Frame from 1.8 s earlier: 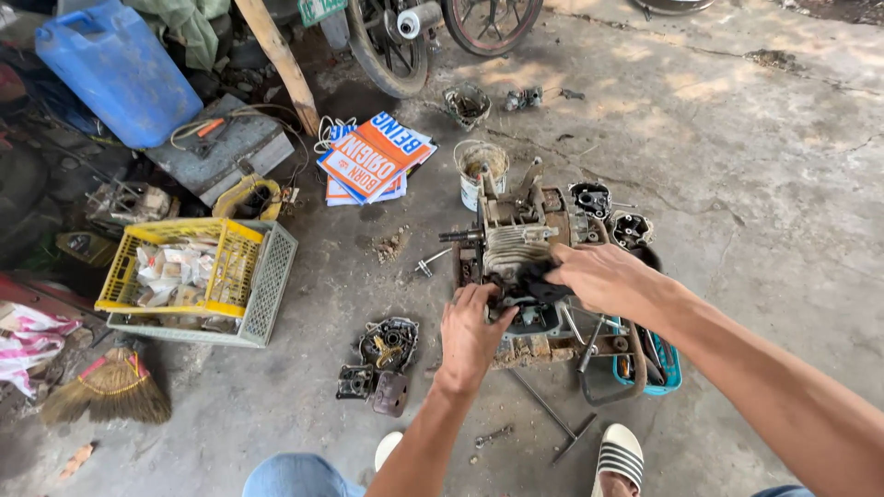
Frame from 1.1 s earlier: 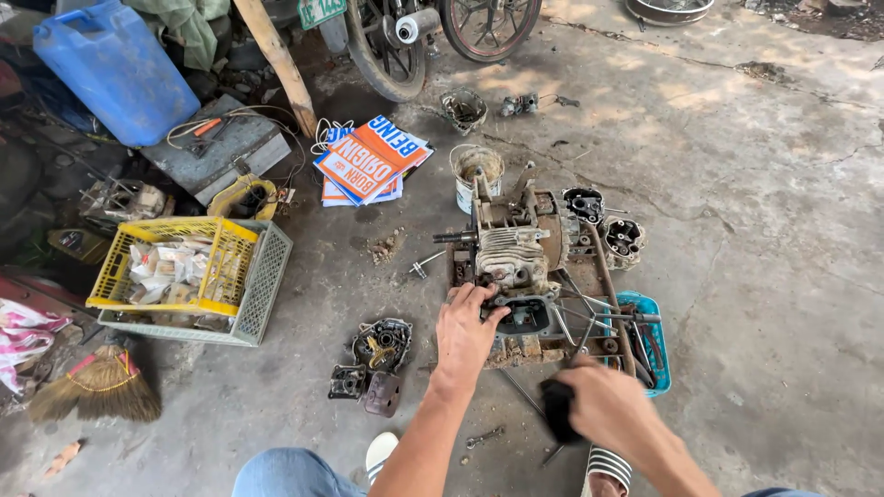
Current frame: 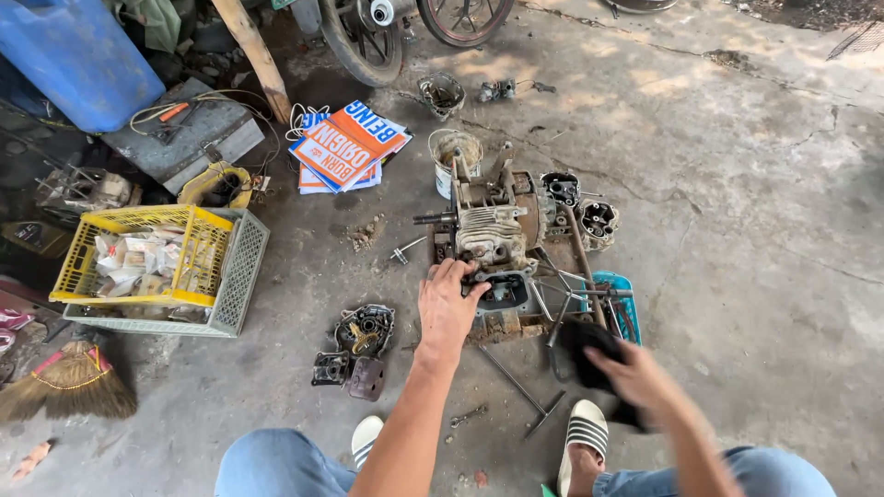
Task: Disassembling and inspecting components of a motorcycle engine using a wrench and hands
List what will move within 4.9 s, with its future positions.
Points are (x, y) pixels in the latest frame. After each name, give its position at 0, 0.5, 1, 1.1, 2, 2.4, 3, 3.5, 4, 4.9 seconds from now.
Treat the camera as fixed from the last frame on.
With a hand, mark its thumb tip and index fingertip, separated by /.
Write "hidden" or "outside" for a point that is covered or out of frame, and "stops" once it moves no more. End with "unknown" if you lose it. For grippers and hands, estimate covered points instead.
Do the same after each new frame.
black cloth rag: (587, 352) (626, 382) (572, 147) (525, 149) (433, 69) (478, 94) (455, 87) (488, 161) (438, 119) (541, 216)
left hand: (486, 291)/(472, 275) (488, 284)/(469, 273) (491, 291)/(474, 278) (492, 293)/(476, 277) (491, 288)/(478, 273) (486, 289)/(476, 273) (488, 290)/(476, 274) (486, 286)/(475, 273) (485, 287)/(475, 273) (495, 294)/(486, 261)
right hand: (602, 356)/(597, 355) (638, 322)/(633, 334) (554, 200)/(561, 165) (545, 215)/(532, 182) (562, 183)/(525, 157) (609, 190)/(579, 159) (570, 190)/(561, 168) (600, 239)/(585, 235) (571, 225)/(554, 213) (571, 267)/(574, 240)

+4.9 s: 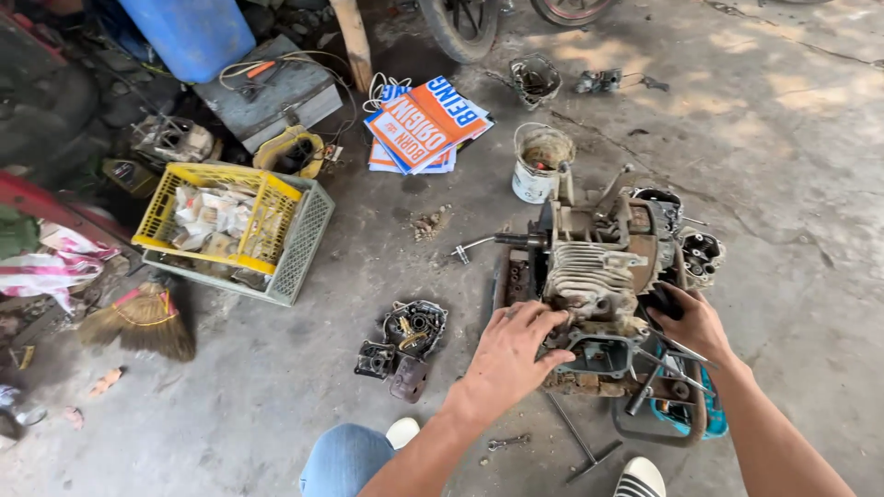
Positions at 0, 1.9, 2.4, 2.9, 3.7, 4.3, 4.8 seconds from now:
black cloth rag: (663, 300) hidden hidden (653, 316) stops
metal valve cover: (374, 360) (350, 378) (368, 383) (340, 371) (503, 362) (563, 372) (564, 373)
black metal bracket part: hidden (354, 384) (371, 390) (338, 382) (502, 370) (538, 375) (565, 378)
left hand: (570, 355)/(564, 313) (331, 399)/(330, 402) (344, 405)/(343, 402) (309, 388)/(314, 378) (474, 368)/(474, 362) (537, 374)/(533, 370) (533, 378)/(529, 372)

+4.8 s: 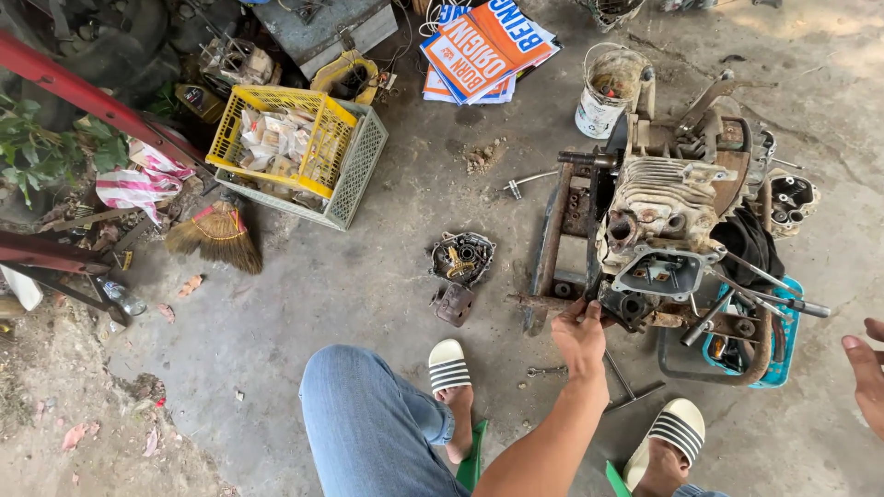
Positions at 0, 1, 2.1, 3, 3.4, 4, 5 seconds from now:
metal valve cover: (628, 306) (629, 314) (595, 321) stops
black metal bracket part: (630, 311) (622, 319) (589, 327) (597, 325) (600, 327) (602, 329) hidden
bunch of socket wrenches: (739, 293) (758, 298) (743, 290) (759, 296) (809, 336) (868, 347) (783, 328)
left hand: (594, 307)/(589, 301) (592, 323)/(591, 320) (564, 323)/(565, 316) (570, 325)/(568, 320) (570, 323)/(573, 317) (577, 327)/(580, 321) (571, 317)/(572, 314)

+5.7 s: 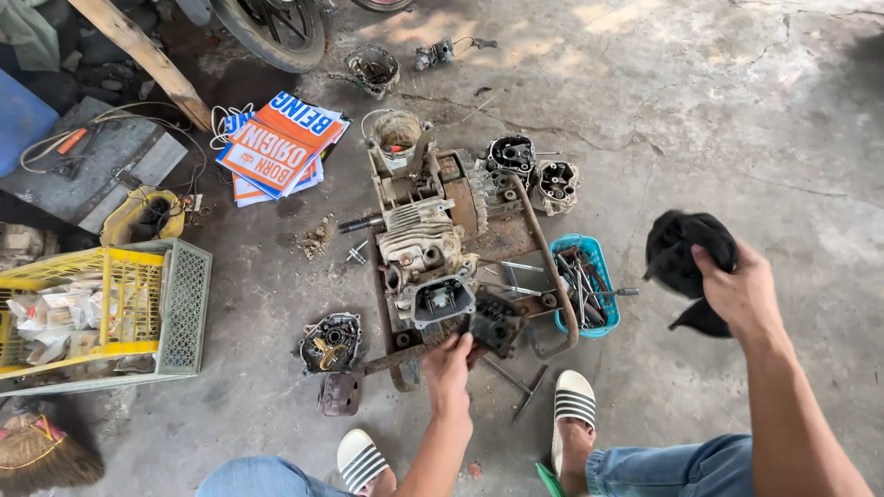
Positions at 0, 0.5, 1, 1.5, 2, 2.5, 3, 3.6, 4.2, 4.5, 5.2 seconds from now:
black cloth rag: (688, 258) (607, 283) (610, 275) (604, 263) (604, 257) (602, 256) (601, 257) (564, 307) (573, 365) (507, 391) (500, 393)
metal valve cover: (495, 323) (523, 303) (522, 263) (509, 222) (508, 208) (508, 216) (509, 221) (508, 230) stops
black metal bracket part: (492, 330) hidden hidden hidden hidden hidden hidden (531, 312) (500, 382) (473, 378) (464, 379)
left hand: (467, 341)/(460, 335) (500, 303)/(492, 302) (498, 278)/(493, 283) (498, 246)/(500, 250) (537, 226)/(516, 214) (504, 239)/(512, 223) (521, 250)/(508, 241) (558, 334)/(533, 284) (501, 414)/(488, 364) (484, 406)/(490, 369) (482, 401)/(481, 374)
right hand: (698, 257)/(703, 244) (611, 284)/(617, 270) (608, 276)/(615, 255) (608, 269)/(613, 247) (611, 266)/(613, 245) (608, 267)/(613, 246) (606, 268)/(613, 243) (558, 321)/(554, 291) (564, 321)/(562, 337) (503, 374)/(483, 341) (505, 364)/(478, 350)

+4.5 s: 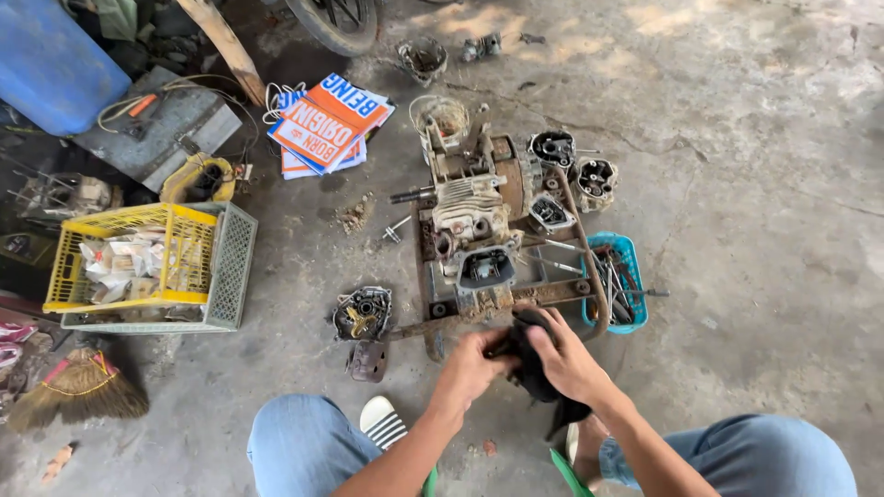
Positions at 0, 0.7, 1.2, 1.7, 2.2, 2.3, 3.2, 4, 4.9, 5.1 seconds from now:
black cloth rag: (536, 359) (531, 359) (563, 354) (516, 372) (519, 363) (514, 375) (539, 359) (513, 365) (526, 374) (512, 379)
black metal bracket part: (501, 349) (494, 348) (500, 352) (489, 349) (488, 346) (487, 348) (477, 328) (483, 346) stops
left hand: (510, 376)/(517, 344) (510, 369)/(510, 345) (504, 362)/(501, 348) (492, 366)/(492, 347) (497, 361)/(494, 344) (495, 363)/(492, 341) (480, 349)/(477, 328) (503, 356)/(491, 335) (496, 353)/(490, 338) (494, 361)/(499, 341)
right hand: (533, 344)/(516, 313) (537, 333)/(511, 320) (556, 319)/(552, 322) (512, 348)/(514, 340) (514, 355)/(513, 335) (513, 347)/(516, 341) (561, 306)/(550, 310) (510, 347)/(513, 323) (538, 318)/(531, 331) (507, 342)/(515, 340)

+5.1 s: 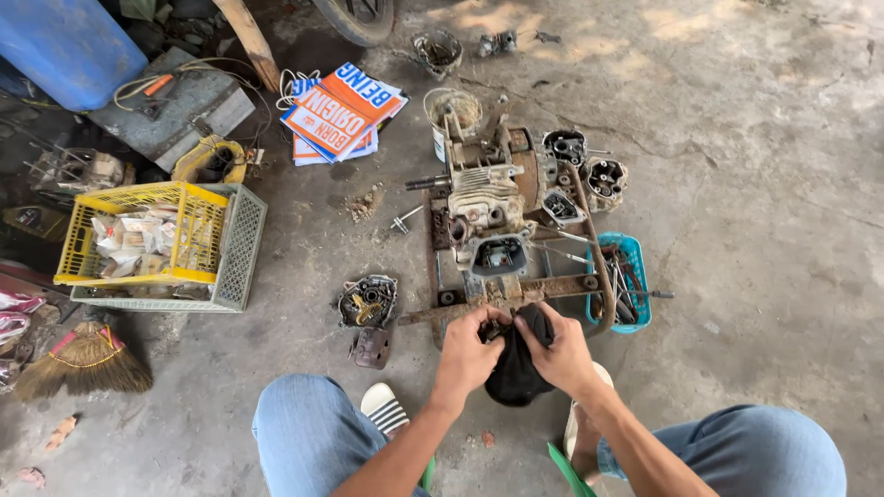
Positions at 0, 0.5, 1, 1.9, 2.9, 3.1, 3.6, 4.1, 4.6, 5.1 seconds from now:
black cloth rag: (519, 362) (574, 367) (515, 371) (543, 349) (569, 365) (503, 361) (508, 354) (527, 338) (522, 359) (523, 372)
black metal bracket part: (492, 329) (494, 335) (484, 334) (496, 328) (477, 320) (484, 316) (475, 321) (497, 331) stops
left hand: (503, 344)/(509, 325) (498, 335)/(487, 318) (500, 335)/(502, 333) (498, 343)/(500, 318) (470, 337)/(476, 311) (481, 343)/(488, 312) (466, 337)/(482, 305) (487, 347)/(488, 310) (490, 359)/(503, 319) (493, 369)/(489, 317)
right hand: (516, 326)/(524, 324) (560, 343)/(562, 307) (519, 331)/(523, 336) (541, 316)/(559, 297) (546, 330)/(559, 306) (509, 344)/(499, 316) (508, 341)/(503, 320) (519, 319)/(524, 283) (532, 305)/(525, 311) (512, 337)/(512, 311)

